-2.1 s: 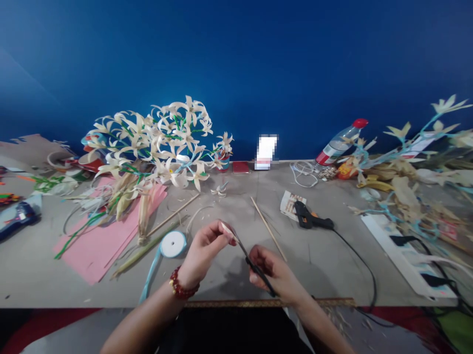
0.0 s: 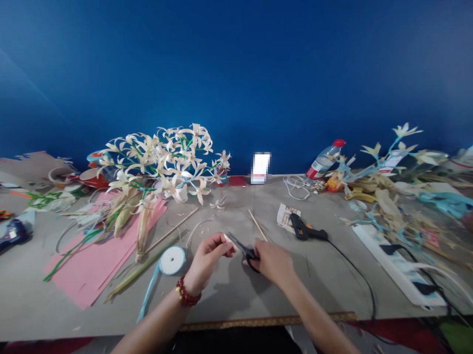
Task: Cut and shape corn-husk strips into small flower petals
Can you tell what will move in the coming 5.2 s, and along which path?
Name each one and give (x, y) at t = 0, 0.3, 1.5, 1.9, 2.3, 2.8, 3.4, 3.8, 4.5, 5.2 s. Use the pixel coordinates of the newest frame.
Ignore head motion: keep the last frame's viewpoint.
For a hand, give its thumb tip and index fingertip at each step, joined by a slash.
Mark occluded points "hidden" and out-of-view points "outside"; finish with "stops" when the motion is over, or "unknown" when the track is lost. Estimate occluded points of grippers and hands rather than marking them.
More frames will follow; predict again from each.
short corn-husk petal: (228, 240) (230, 241) (236, 233) (239, 234) (240, 233) (240, 232) (243, 232) (247, 229) (241, 233) (239, 233)
left hand: (234, 242)/(231, 250) (234, 242)/(232, 250) (230, 234)/(232, 239) (233, 236)/(237, 231) (236, 235)/(239, 238) (229, 234)/(235, 230) (231, 234)/(233, 234) (227, 232)/(231, 237) (230, 234)/(234, 231) (233, 235)/(238, 237)
right hand: (251, 260)/(257, 255) (246, 252)/(246, 246) (242, 237)/(241, 242) (244, 234)/(244, 238) (243, 234)/(243, 239) (246, 235)/(245, 238) (249, 235)/(248, 238) (251, 234)/(251, 236) (248, 235)/(247, 239) (245, 236)/(243, 237)

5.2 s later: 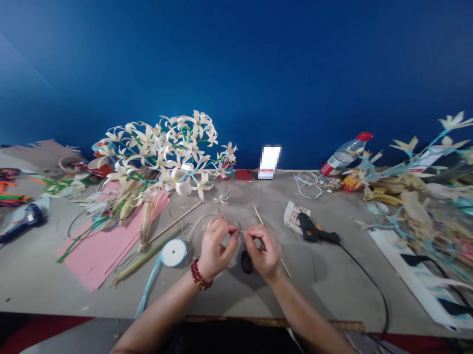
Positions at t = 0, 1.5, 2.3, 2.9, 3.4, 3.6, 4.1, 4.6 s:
right hand: (247, 236)/(246, 237) (245, 235)/(243, 232) (251, 228)/(248, 231) (253, 227)/(249, 232) (253, 228)/(251, 230) (242, 235)/(241, 237) (244, 235)/(242, 232) (247, 233)/(245, 231)

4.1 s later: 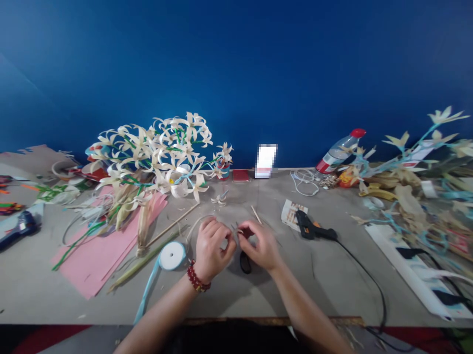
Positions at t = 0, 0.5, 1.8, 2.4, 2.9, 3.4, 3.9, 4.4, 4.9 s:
short corn-husk petal: (237, 232) (239, 231) (240, 234) (238, 240) (238, 239) (238, 233) (241, 229) (246, 229) (246, 230)
left hand: (229, 235)/(231, 242) (229, 235)/(230, 242) (238, 236)/(236, 241) (237, 238)/(234, 243) (234, 236)/(232, 243) (233, 236)/(236, 239) (222, 227)/(226, 231) stops
right hand: (241, 235)/(239, 232) (244, 233)/(242, 231) (243, 225)/(244, 234) (244, 241)/(237, 240) (244, 241)/(237, 236) (242, 236)/(240, 237) (246, 231)/(246, 235) (250, 231)/(248, 233) (250, 233)/(248, 234)

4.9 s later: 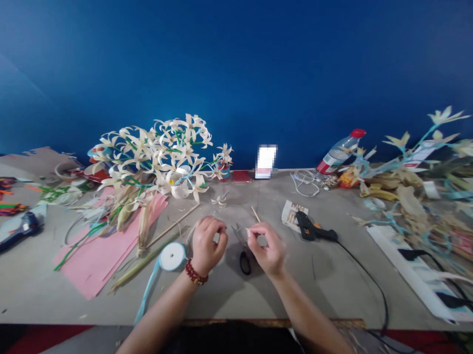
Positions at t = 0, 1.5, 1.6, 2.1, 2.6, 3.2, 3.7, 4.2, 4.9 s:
short corn-husk petal: (248, 231) (239, 251) (240, 252) (241, 253) (242, 252) (239, 249) (240, 249) (239, 224) (224, 205)
left hand: (226, 230)/(229, 233) (239, 248)/(236, 252) (238, 250)/(235, 252) (239, 251)/(235, 253) (237, 252)/(233, 253) (233, 249)/(232, 250) (237, 248)/(237, 249) (234, 253)/(234, 259) (248, 274)/(249, 276)
right hand: (251, 234)/(249, 235) (243, 250)/(245, 252) (245, 250)/(245, 251) (246, 251)/(245, 253) (249, 248)/(249, 251) (245, 247)/(249, 250) (242, 247)/(246, 247) (245, 224)/(244, 226) (230, 206)/(225, 206)

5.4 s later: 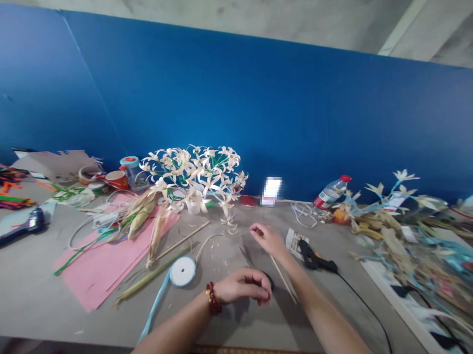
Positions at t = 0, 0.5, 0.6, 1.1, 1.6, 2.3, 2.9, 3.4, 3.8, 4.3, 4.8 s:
black-handled scissors: (268, 281) (268, 281) (268, 281) (268, 281) (268, 281) (268, 281) (258, 273) (258, 274) (260, 284) (256, 296) (254, 295)
long curved corn-husk strip: (206, 240) (206, 240) (206, 240) (209, 239) (246, 284) (229, 257) (222, 253) (223, 254) (223, 255) (227, 257) (228, 257)
left hand: (270, 296)/(267, 299) (257, 262)/(254, 272) (242, 245)/(240, 254) (200, 251)/(198, 255) (225, 263)/(230, 263) (242, 276)/(240, 284) (235, 270)/(232, 279) (236, 269)/(234, 276) (233, 263)/(232, 268) (237, 263)/(237, 269) (238, 266)/(237, 272)
right hand: (253, 231)/(250, 231) (293, 273)/(291, 275) (290, 273)/(287, 274) (276, 277)/(273, 279) (264, 269)/(247, 283) (247, 284)/(245, 296) (264, 288)/(262, 284) (265, 286)/(268, 288) (266, 293)/(262, 296) (261, 316)/(255, 307) (252, 314)/(256, 310)

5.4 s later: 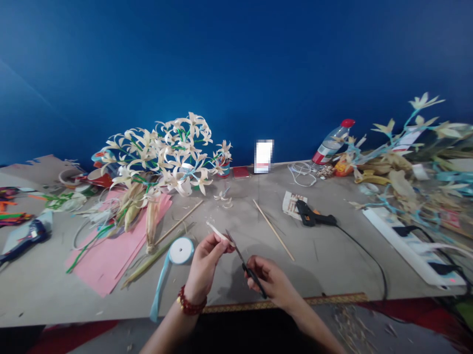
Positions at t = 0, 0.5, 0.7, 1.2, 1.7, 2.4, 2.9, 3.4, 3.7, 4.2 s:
black-handled scissors: (245, 265) (262, 243) (260, 235) (258, 234) (268, 232) (261, 252) (248, 261) stops
long curved corn-husk strip: (219, 234) (232, 232) (233, 235) (247, 234) (254, 235) (245, 222) (238, 224) (239, 222) (238, 221) (234, 222)
left hand: (227, 241)/(228, 246) (239, 254)/(242, 260) (242, 264)/(244, 269) (241, 265)/(247, 270) (246, 251)/(248, 256) (238, 239)/(237, 242) (238, 238)/(237, 243) (237, 239)/(237, 245) stops
right hand: (243, 280)/(253, 275) (251, 262)/(254, 250) (247, 251)/(252, 243) (248, 248)/(254, 241) (253, 237)/(258, 233) (250, 260)/(258, 259) (244, 268)/(253, 272) (241, 270)/(252, 272) (242, 270)/(254, 273) (242, 271)/(257, 277)

